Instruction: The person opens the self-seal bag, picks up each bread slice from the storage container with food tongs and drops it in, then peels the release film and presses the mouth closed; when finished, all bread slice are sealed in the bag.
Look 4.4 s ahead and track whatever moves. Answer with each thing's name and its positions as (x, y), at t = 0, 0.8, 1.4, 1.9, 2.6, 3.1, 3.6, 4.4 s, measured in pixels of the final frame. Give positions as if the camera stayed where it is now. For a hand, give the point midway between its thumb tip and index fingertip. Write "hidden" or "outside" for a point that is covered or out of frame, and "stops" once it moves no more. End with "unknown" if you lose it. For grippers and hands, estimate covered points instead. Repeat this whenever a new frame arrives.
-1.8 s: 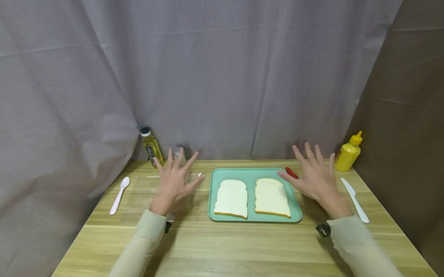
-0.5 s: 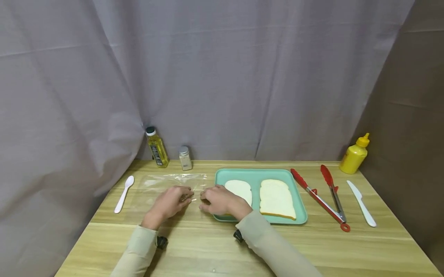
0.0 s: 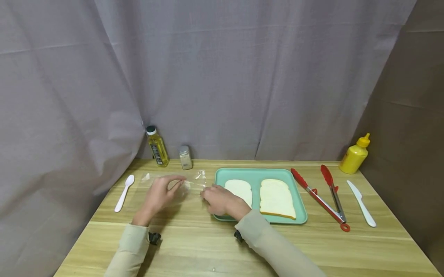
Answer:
red-tipped metal food tongs: (326, 199) (326, 199) (326, 199) (326, 199) (327, 197) (328, 196) (309, 197) (299, 219)
right hand: (214, 201) (212, 194) (269, 179) (326, 184) (332, 198) (330, 193) (315, 196) (305, 219)

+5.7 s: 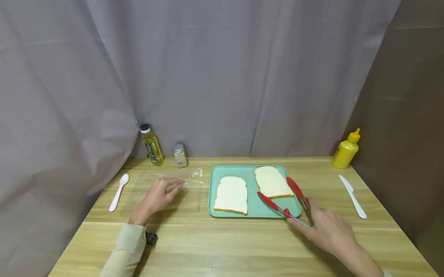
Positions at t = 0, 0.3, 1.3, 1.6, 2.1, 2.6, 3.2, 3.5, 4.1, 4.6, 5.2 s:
red-tipped metal food tongs: (297, 209) (296, 205) (291, 190) (291, 190) (289, 188) (266, 187) (244, 188) (242, 189) (231, 188) (226, 187) (226, 186)
white bread slice: (273, 182) (271, 181) (264, 172) (261, 172) (255, 171) (228, 175) (208, 184) (204, 184) (194, 186) (190, 184) (190, 184)
right hand: (305, 207) (302, 204) (298, 191) (299, 190) (298, 190) (274, 188) (253, 189) (250, 189) (239, 189) (234, 187) (235, 187)

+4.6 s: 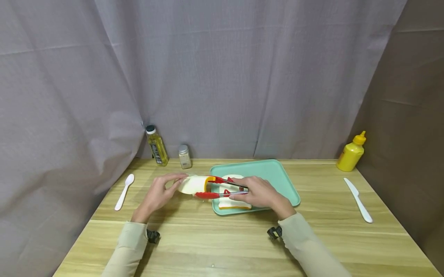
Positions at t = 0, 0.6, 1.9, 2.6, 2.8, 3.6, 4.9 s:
red-tipped metal food tongs: (229, 188) (229, 187) (213, 192) (211, 193) (208, 193) stops
white bread slice: (194, 185) (194, 185) (182, 187) (181, 188) stops
right hand: (237, 188) (238, 188) (220, 194) (219, 193) stops

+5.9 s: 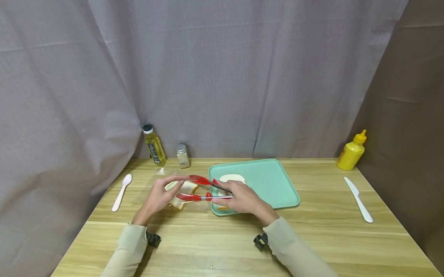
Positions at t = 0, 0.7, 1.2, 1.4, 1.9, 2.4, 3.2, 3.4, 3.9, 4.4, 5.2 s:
red-tipped metal food tongs: (212, 191) (237, 195) (250, 201) (250, 201) (273, 199) (274, 194) (271, 195) (270, 194) (271, 193) (270, 191) (268, 190)
white bread slice: (232, 191) (232, 191) (232, 191) (233, 192) (241, 182) (241, 177) (241, 178) (241, 178) (241, 178) (241, 177) (237, 177)
left hand: (194, 181) (189, 176) (189, 176) (189, 177) (194, 184) (194, 185) (194, 184) (194, 185) (195, 186) (196, 186) (186, 175)
right hand: (222, 191) (245, 194) (258, 201) (260, 201) (282, 198) (284, 194) (280, 196) (280, 195) (280, 191) stops

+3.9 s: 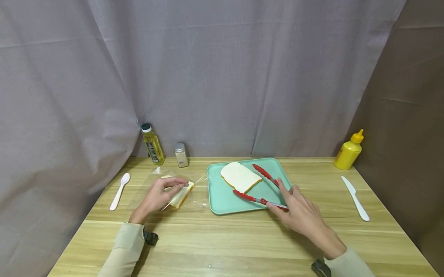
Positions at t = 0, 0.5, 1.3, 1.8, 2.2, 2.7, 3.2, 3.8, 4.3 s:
red-tipped metal food tongs: (269, 192) (268, 190) (267, 188) (263, 188) (256, 195) (247, 197) (235, 194) (225, 194) (210, 193)
white bread slice: (176, 191) (176, 191) (177, 192) (168, 189) (169, 190) (169, 190) (168, 191) (167, 193) (167, 196)
white bread slice: (240, 177) (240, 176) (235, 176) (228, 174) (219, 185) (210, 192) (198, 189) (188, 190) (178, 189)
left hand: (194, 185) (194, 185) (184, 174) (179, 173) (187, 181) (188, 186) (187, 184) stops
right hand: (278, 190) (276, 189) (276, 188) (272, 188) (264, 194) (256, 197) (244, 193) (234, 194) (219, 192)

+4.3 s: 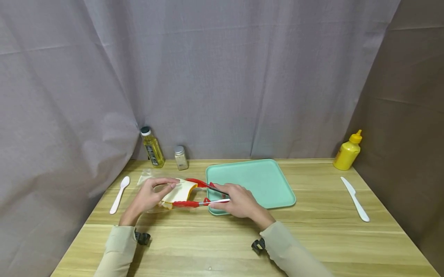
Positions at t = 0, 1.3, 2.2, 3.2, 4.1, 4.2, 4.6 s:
red-tipped metal food tongs: (209, 195) (194, 195) (193, 195) (205, 196) (211, 194) stops
white bread slice: (177, 191) (169, 190) stops
right hand: (218, 194) (203, 193) (203, 194) (215, 195) (221, 195) stops

